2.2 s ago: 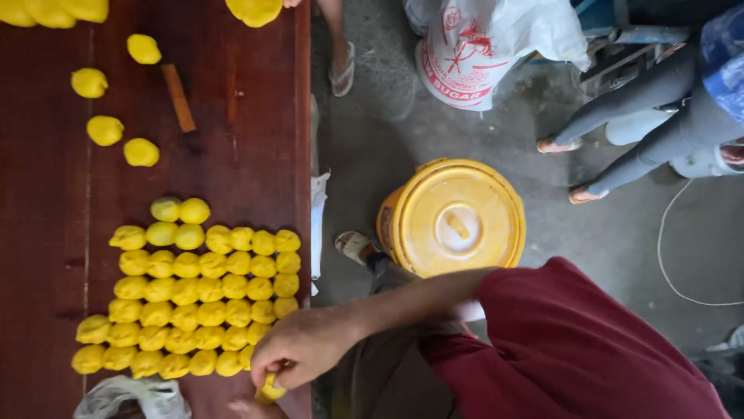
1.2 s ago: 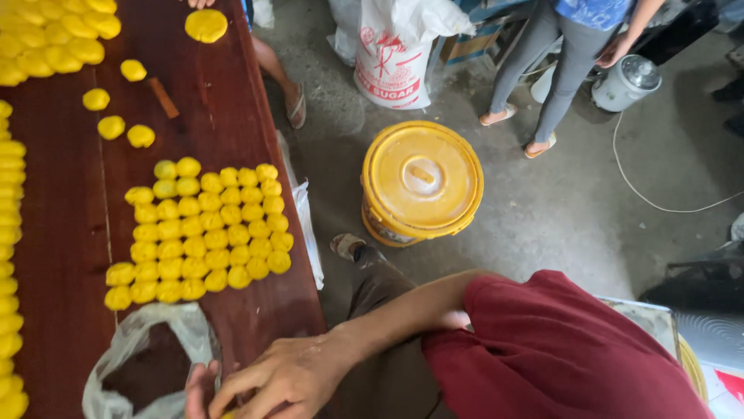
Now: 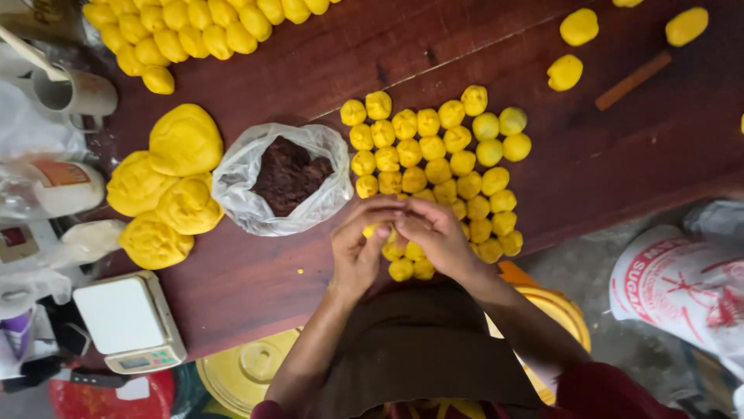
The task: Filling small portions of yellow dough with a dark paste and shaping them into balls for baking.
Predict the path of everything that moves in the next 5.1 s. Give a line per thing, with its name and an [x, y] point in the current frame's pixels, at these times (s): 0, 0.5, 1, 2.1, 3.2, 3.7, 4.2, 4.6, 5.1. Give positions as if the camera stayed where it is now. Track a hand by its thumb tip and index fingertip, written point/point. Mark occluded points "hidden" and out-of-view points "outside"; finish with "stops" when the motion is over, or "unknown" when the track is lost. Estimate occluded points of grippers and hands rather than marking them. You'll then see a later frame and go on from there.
small yellow dough ball: [378, 232] [387, 164] [396, 96] [398, 50] stops
small yellow dough portion: hidden hidden hidden hidden [300, 228] [307, 223] [313, 225] [263, 230] [269, 233]
left hand: [393, 231]/[401, 216] [373, 169]/[390, 145] [345, 184]/[336, 151] [171, 136]/[158, 124] [299, 255]/[283, 219] [293, 226]/[291, 215] [310, 238]/[306, 213] [254, 237]/[260, 233] [259, 237]/[264, 230]
right hand: [402, 223]/[392, 216] [399, 187]/[397, 154] [405, 99]/[407, 90] [431, 91]/[439, 72] [306, 230]/[298, 211] [318, 214]/[317, 204] [310, 206]/[305, 196] [306, 216]/[307, 196] [313, 133]/[318, 109]

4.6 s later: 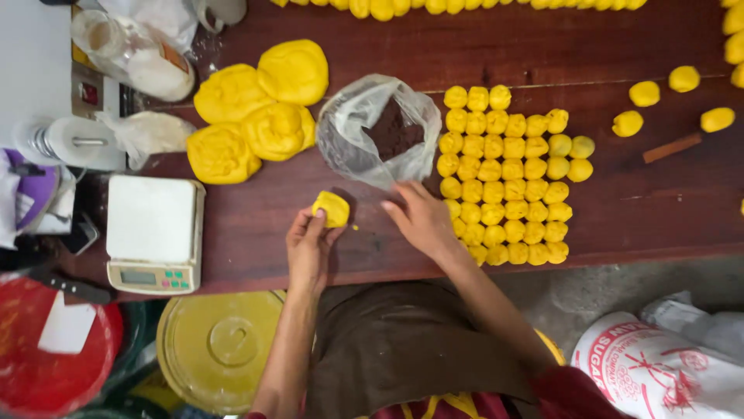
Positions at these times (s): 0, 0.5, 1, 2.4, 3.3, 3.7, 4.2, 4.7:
small yellow dough portion: [331, 209] [336, 214] [350, 240] [353, 212] [360, 208] [367, 212] [382, 204] [400, 224]
dab of dark paste: hidden hidden hidden [352, 216] [360, 210] [366, 213] [383, 203] hidden
left hand: [321, 213]/[326, 211] [325, 215]/[330, 211] [337, 245]/[343, 242] [340, 216]/[347, 204] [352, 206]/[355, 198] [353, 221]/[357, 200] [376, 212]/[379, 192] [382, 254]/[379, 225]
right hand: [387, 205]/[394, 188] [411, 139]/[421, 121] [439, 145]/[446, 134] [407, 140]/[411, 128] [370, 205]/[371, 198] [403, 161]/[400, 152] [390, 207]/[387, 193] [400, 230]/[391, 216]

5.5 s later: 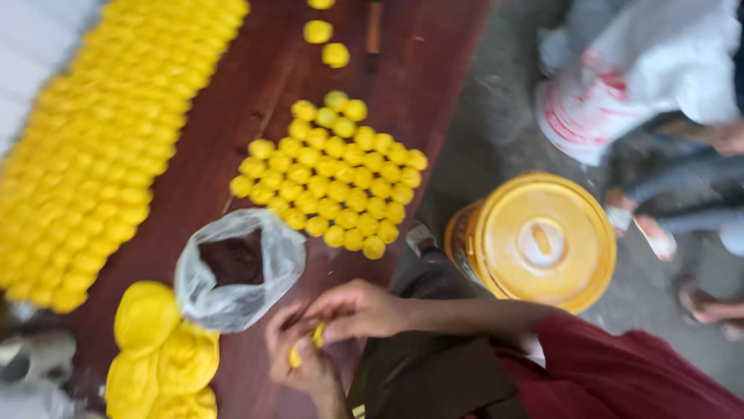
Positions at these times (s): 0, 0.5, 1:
small yellow dough portion: [306, 345] [350, 322] [322, 355]
left hand: [303, 335]/[307, 315] [330, 320]/[335, 311] [323, 348]/[314, 322]
right hand: [329, 339]/[305, 323] [352, 314]/[337, 312] [335, 334]/[327, 333]

